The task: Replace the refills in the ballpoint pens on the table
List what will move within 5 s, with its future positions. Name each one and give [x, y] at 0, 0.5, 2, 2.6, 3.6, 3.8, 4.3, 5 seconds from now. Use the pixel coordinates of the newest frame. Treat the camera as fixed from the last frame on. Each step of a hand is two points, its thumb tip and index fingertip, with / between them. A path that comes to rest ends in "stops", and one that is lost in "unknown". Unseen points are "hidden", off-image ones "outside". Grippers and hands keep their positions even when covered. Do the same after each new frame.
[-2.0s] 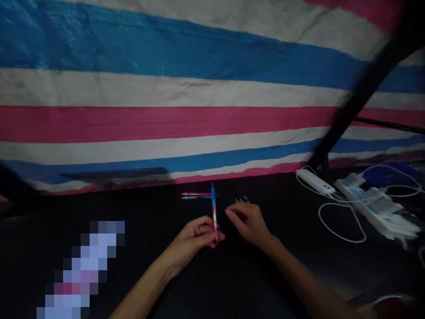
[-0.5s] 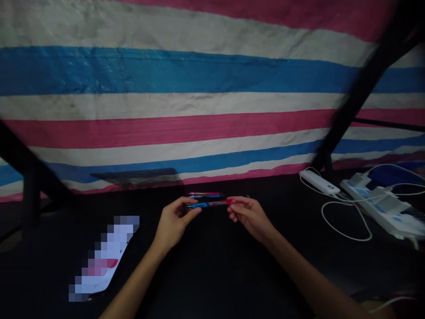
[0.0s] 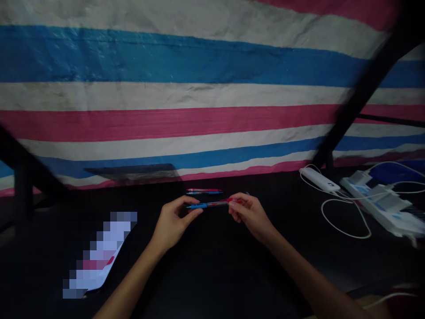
pen with blue grip and red top: [211, 204] [212, 214] [217, 206] [217, 205] [218, 201] [217, 198] stops
left hand: [201, 211]/[199, 204] [200, 216]/[198, 216] [202, 208]/[201, 203] [202, 209]/[200, 204] [198, 206]/[198, 202] [196, 204]/[195, 200] stops
right hand: [230, 203]/[228, 204] [227, 212]/[226, 223] [229, 207]/[231, 202] [233, 199]/[230, 206] [235, 203]/[237, 193] [239, 199]/[242, 188] [244, 195]/[248, 184] [242, 196]/[244, 188]

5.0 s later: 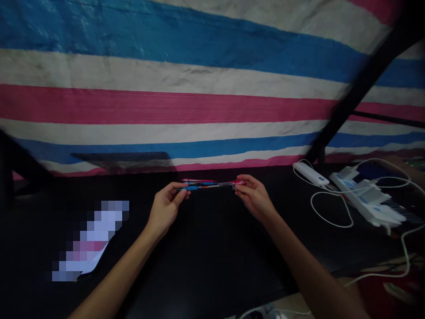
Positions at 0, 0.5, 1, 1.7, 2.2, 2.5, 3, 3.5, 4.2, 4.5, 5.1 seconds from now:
pen with blue grip and red top: [212, 186] [211, 193] [210, 195] [211, 195] [211, 195] [209, 194] [208, 192] [213, 197] [217, 200] [217, 199] [221, 194]
left hand: [189, 191]/[188, 187] [198, 198]/[198, 194] [195, 198]/[194, 194] [196, 199]/[196, 195] [197, 198]/[196, 194] [196, 198]/[195, 194] [193, 194]/[194, 193] [195, 199]/[197, 195] [199, 204]/[204, 202] [200, 205]/[206, 201] [206, 204]/[209, 206]
right hand: [237, 186]/[239, 179] [227, 194]/[227, 188] [226, 197]/[228, 204] [226, 193]/[225, 191] [224, 196]/[226, 202] [224, 198]/[224, 192] [223, 201]/[224, 182] [228, 193]/[234, 203] [230, 192]/[244, 203] [230, 190]/[243, 201] [233, 188]/[229, 185]

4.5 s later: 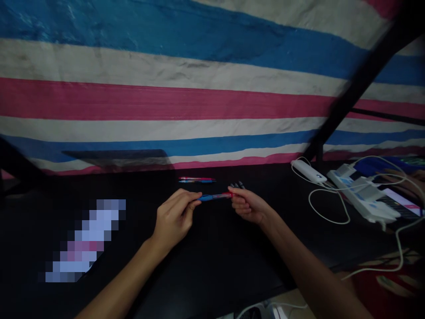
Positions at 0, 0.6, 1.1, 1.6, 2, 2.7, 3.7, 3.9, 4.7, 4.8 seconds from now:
pen with blue grip and red top: [215, 197] [219, 191] [221, 194] [251, 193] [252, 195] [252, 196] [254, 192] [253, 185] [252, 193] [253, 194]
left hand: [198, 203]/[204, 198] [204, 202]/[208, 203] [212, 207]/[212, 217] [211, 210]/[214, 210] [210, 210]/[213, 211] [209, 212]/[212, 212] [209, 212]/[212, 213] [209, 212]/[212, 213] [208, 214]/[210, 217] [208, 214]/[210, 217]
right hand: [229, 188]/[241, 198] [232, 185]/[228, 183] [230, 185]/[224, 186] [265, 169]/[260, 180] [264, 172]/[265, 185] [264, 172]/[265, 186] [270, 167]/[264, 183] [268, 167]/[261, 169] [247, 183]/[249, 182] [248, 184]/[248, 183]

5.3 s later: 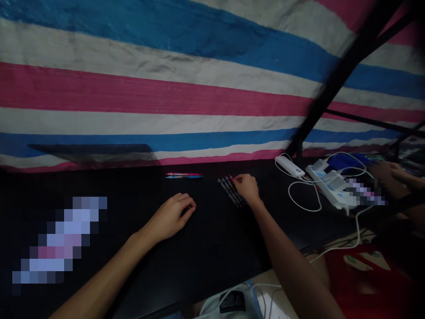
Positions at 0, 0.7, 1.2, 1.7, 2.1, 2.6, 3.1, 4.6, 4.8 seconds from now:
blue ballpoint pen: [183, 177] [183, 177] [185, 180] [183, 193] [187, 196] [194, 193] [185, 190] [191, 195] [190, 195]
left hand: [194, 208]/[196, 212] [180, 193]/[180, 183] [183, 193]/[185, 182] [180, 192]/[184, 191] [181, 189]/[185, 191] [196, 197]/[195, 204] [184, 188]/[185, 184] [180, 193]/[181, 197] [179, 193]/[178, 200]
right hand: [235, 180]/[234, 181] [197, 203]/[195, 205] [197, 201]/[195, 204] [199, 201]/[197, 204] [196, 204]/[197, 206] [196, 200]/[199, 208] [196, 198]/[195, 201] [203, 195]/[200, 204] [202, 195]/[199, 202]

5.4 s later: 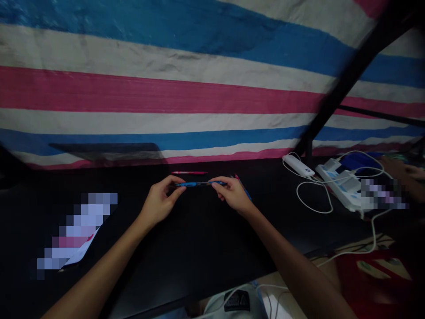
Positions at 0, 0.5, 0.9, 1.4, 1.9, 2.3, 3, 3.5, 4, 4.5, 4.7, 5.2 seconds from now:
left hand: [185, 187]/[185, 185] [185, 184]/[184, 184] [182, 183]/[181, 180] [184, 185]/[184, 181] [187, 186]/[186, 182] [186, 185]/[185, 182] [180, 181]/[178, 177] [179, 181]/[178, 177] [180, 182]/[178, 177] [180, 182]/[179, 177] [181, 182]/[179, 177] [188, 188]/[188, 183]
right hand: [214, 185]/[209, 182] [213, 186]/[213, 185] [211, 186]/[211, 189] [212, 183]/[210, 187] [211, 186]/[211, 191] [213, 185]/[214, 183] [225, 178]/[225, 173] [225, 176]/[225, 172] [225, 178]/[224, 173] [224, 178]/[224, 174] [223, 180]/[222, 175] [217, 183]/[215, 181]

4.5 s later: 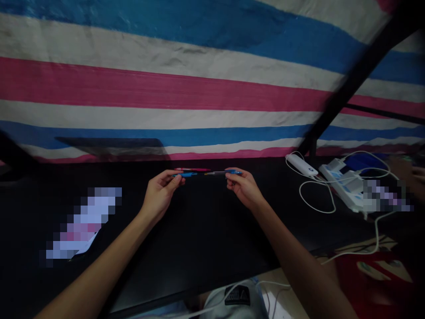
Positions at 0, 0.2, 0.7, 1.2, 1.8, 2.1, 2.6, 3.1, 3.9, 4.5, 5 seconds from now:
blue ballpoint pen: [207, 174] [207, 175] [206, 180] [207, 181] [206, 182] [203, 178] [203, 182] [202, 182] [200, 183] [199, 186] [201, 187]
left hand: [183, 179]/[182, 174] [183, 179]/[182, 174] [191, 184]/[190, 180] [192, 184]/[192, 183] [193, 187]/[192, 181] [188, 182]/[187, 178] [189, 183]/[189, 179] [190, 183]/[190, 180] [188, 182]/[188, 179] [187, 182]/[187, 182] [189, 182]/[190, 184]
right hand: [227, 176]/[227, 172] [225, 178]/[224, 172] [220, 180]/[218, 179] [220, 181]/[218, 179] [220, 175]/[221, 196] [218, 181]/[219, 172] [214, 184]/[215, 180] [216, 179]/[215, 192] [214, 182]/[214, 191] [214, 190]/[213, 196] [215, 188]/[213, 197]

